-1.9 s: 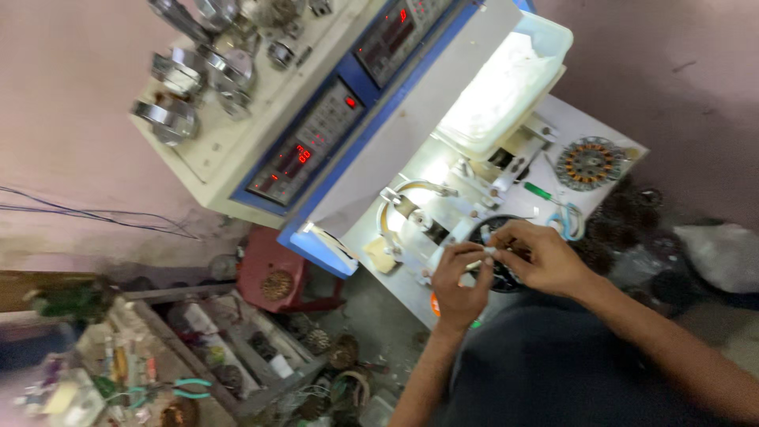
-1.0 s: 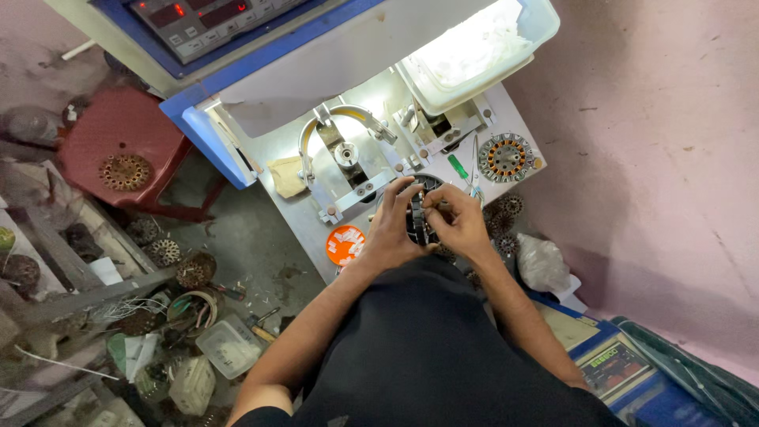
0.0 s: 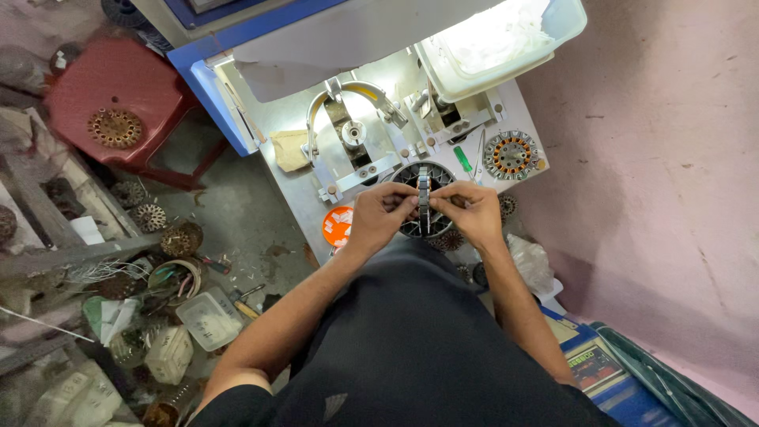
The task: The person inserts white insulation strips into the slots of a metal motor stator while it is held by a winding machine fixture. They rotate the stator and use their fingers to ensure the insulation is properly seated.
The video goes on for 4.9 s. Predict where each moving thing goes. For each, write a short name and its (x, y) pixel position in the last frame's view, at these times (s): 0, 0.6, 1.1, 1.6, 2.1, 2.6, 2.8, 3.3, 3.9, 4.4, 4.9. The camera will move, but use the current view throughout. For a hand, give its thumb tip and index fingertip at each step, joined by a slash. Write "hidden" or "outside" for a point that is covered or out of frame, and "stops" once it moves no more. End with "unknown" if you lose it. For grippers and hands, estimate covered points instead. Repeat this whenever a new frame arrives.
metal motor stator with shaft: (423, 198) (421, 199) (424, 195) (438, 180) (438, 180) (438, 180) (438, 180) (438, 180) (438, 180) (438, 180) (434, 190)
white insulation strip: hidden hidden hidden hidden hidden hidden (444, 209) (443, 206) (435, 205) (432, 210) (438, 187)
left hand: (415, 199)/(417, 194) (415, 201)/(416, 198) (419, 201)/(422, 187) (458, 239)/(457, 231) (454, 246)/(456, 236) (451, 224)/(452, 217) (440, 210)/(439, 204) (436, 209)/(431, 202) (432, 206)/(429, 198) (428, 216)/(428, 210) (439, 221)/(425, 157)
right hand: (431, 203)/(432, 194) (435, 202)/(434, 194) (448, 195)/(443, 182) (487, 194)/(440, 182) (481, 196)/(435, 194) (463, 199)/(444, 208) (450, 212)/(446, 206) (457, 204)/(458, 198) (438, 209)/(441, 203) (434, 216)/(437, 211) (444, 196)/(446, 182)

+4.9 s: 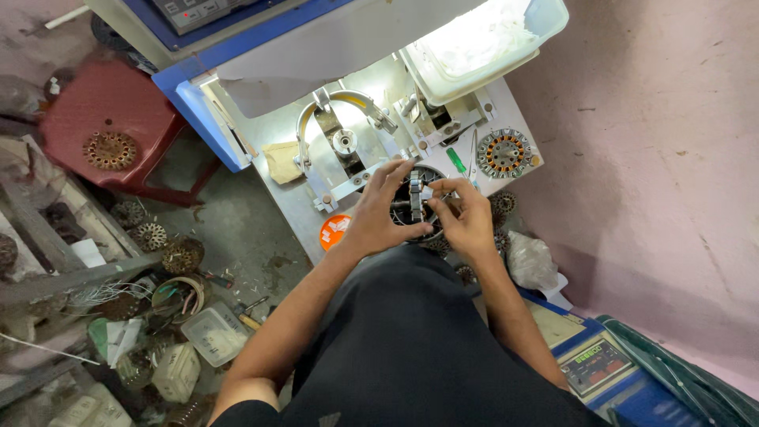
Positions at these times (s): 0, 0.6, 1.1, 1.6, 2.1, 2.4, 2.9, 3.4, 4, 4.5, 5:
left hand: (427, 228)/(409, 164) (434, 241)/(414, 176) (409, 215)/(403, 192) (407, 207)/(408, 199) (407, 209)/(406, 201) (420, 211)/(422, 196) (435, 226)/(435, 216) (429, 219)/(424, 210) (419, 213)/(422, 210) (423, 215)/(422, 206) (426, 219)/(423, 209)
right hand: (432, 201)/(433, 187) (428, 206)/(426, 197) (432, 215)/(433, 198) (425, 207)/(425, 199) (428, 207)/(427, 203) (449, 189)/(432, 173) (458, 197)/(431, 186) (442, 216)/(442, 210) (429, 225)/(434, 217) (438, 216)/(437, 208) (436, 217)/(438, 214)

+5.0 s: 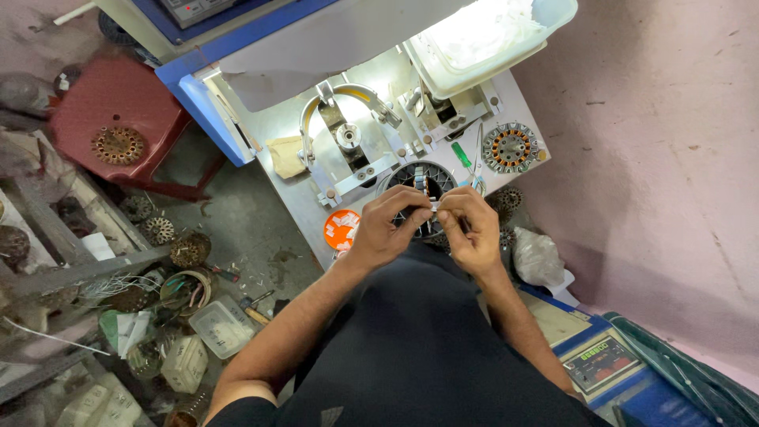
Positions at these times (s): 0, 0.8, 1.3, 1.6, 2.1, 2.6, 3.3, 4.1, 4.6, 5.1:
white insulation strip: (434, 206) (428, 184) (423, 192) (426, 197) (424, 197) hidden hidden hidden hidden hidden
white insulation strip: hidden hidden hidden hidden hidden hidden hidden (427, 206) (423, 210) (426, 186)
left hand: (430, 212)/(427, 202) (438, 232)/(422, 163) (436, 233)/(417, 170) (430, 225)/(418, 171) (409, 201)/(410, 193) (410, 200)/(409, 195) (433, 231)/(431, 223) (421, 211)/(419, 201) (420, 220)/(418, 215) (433, 232)/(420, 168)
right hand: (440, 210)/(442, 207) (436, 187)/(437, 177) (431, 201)/(427, 191) (430, 203)/(429, 189) (432, 199)/(432, 192) (428, 201)/(429, 194) (467, 187)/(421, 171) (436, 213)/(439, 203) (431, 214)/(430, 202) (430, 188)/(432, 181)

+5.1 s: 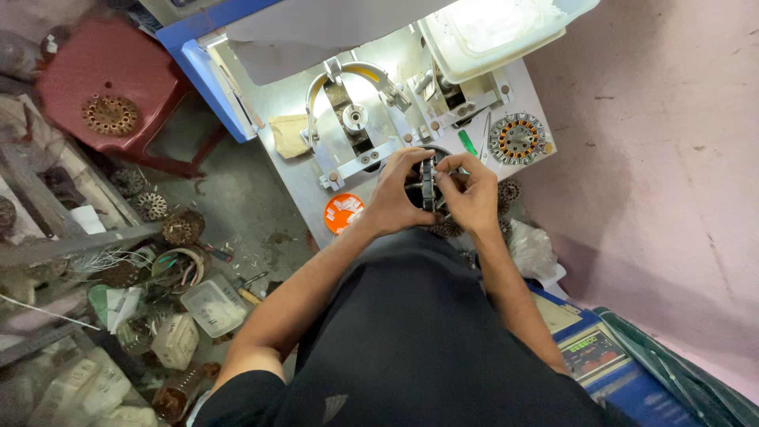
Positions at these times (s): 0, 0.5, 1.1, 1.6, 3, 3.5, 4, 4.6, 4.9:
metal motor stator with shaft: (427, 185) (427, 183) (427, 184) (427, 186) (429, 164) (429, 164) (426, 175) stops
white insulation strip: hidden hidden hidden hidden (450, 181) (439, 192) (434, 164) (430, 175) (432, 178)
left hand: (440, 218)/(431, 152) (443, 222)/(426, 158) (420, 185)/(421, 177) (420, 186)/(419, 180) (444, 186)/(442, 177) (432, 195)/(431, 191) (446, 209)/(418, 137) (440, 219)/(424, 154) (439, 219)/(425, 155)
right hand: (438, 174)/(441, 166) (438, 180)/(439, 173) (436, 185)/(439, 176) (437, 188)/(439, 180) (460, 185)/(462, 176) (442, 193)/(448, 191) (441, 171)/(443, 158) (437, 178)/(439, 170) (438, 184)/(440, 177)

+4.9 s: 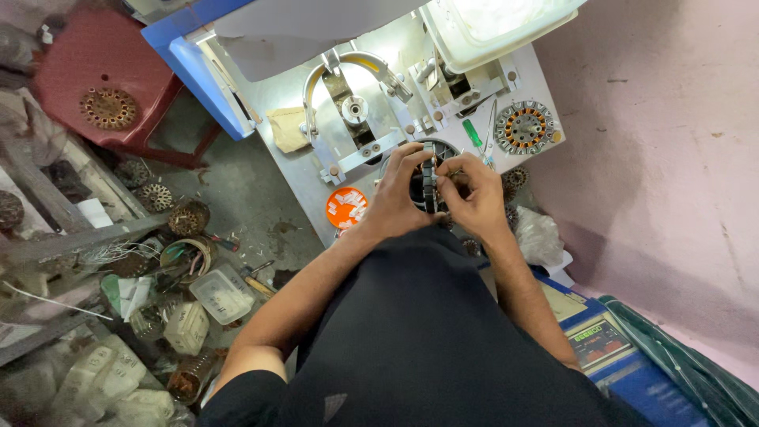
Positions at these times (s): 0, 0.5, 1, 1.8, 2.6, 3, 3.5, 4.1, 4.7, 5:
white insulation strip: hidden hidden hidden hidden (434, 192) (444, 191) (446, 190) (441, 189) (440, 179) (441, 163)
left hand: (443, 215)/(428, 150) (433, 202)/(425, 156) (423, 182)/(422, 172) (457, 217)/(458, 208) (426, 191)/(426, 179) (438, 193)/(436, 185) (439, 194)/(438, 184) (435, 190)/(432, 183) (438, 192)/(439, 177) (444, 220)/(441, 144)
right hand: (442, 179)/(443, 172) (443, 190)/(446, 167) (439, 183)/(442, 176) (487, 151)/(456, 167) (445, 199)/(446, 192) (452, 193)/(454, 187) (453, 190)/(454, 187) (449, 190)/(453, 184) (448, 186)/(449, 173) (446, 167)/(449, 157)

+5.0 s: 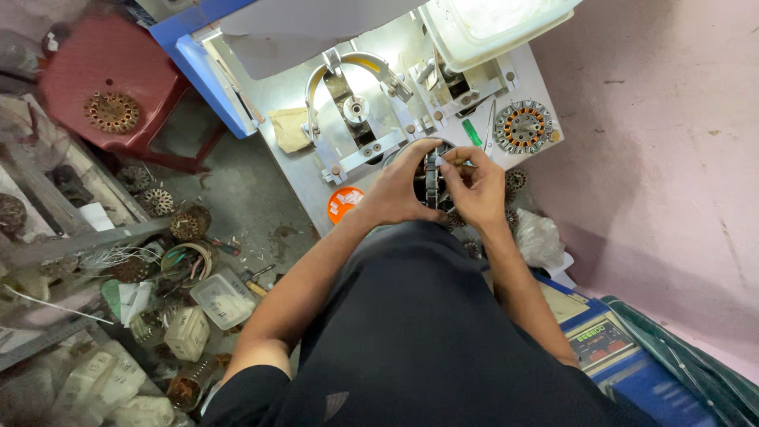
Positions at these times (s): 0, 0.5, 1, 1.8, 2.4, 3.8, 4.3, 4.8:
metal motor stator with shaft: (432, 178) (429, 174) (429, 174) (434, 158) (434, 158) (434, 158) (434, 158) (432, 178)
white insulation strip: hidden hidden hidden hidden hidden (444, 187) (439, 186) (436, 167)
left hand: (442, 217)/(439, 142) (442, 217)/(434, 147) (422, 181)/(422, 173) (458, 224)/(466, 204) (458, 213)/(461, 204) (441, 194)/(436, 184) (430, 197)/(436, 187) (445, 215)/(435, 141)
right hand: (444, 165)/(447, 155) (440, 176)/(442, 169) (440, 181)/(441, 174) (496, 147)/(449, 157) (482, 156)/(438, 173) (450, 192)/(453, 189) (445, 189)/(446, 175) (442, 168)/(443, 161)

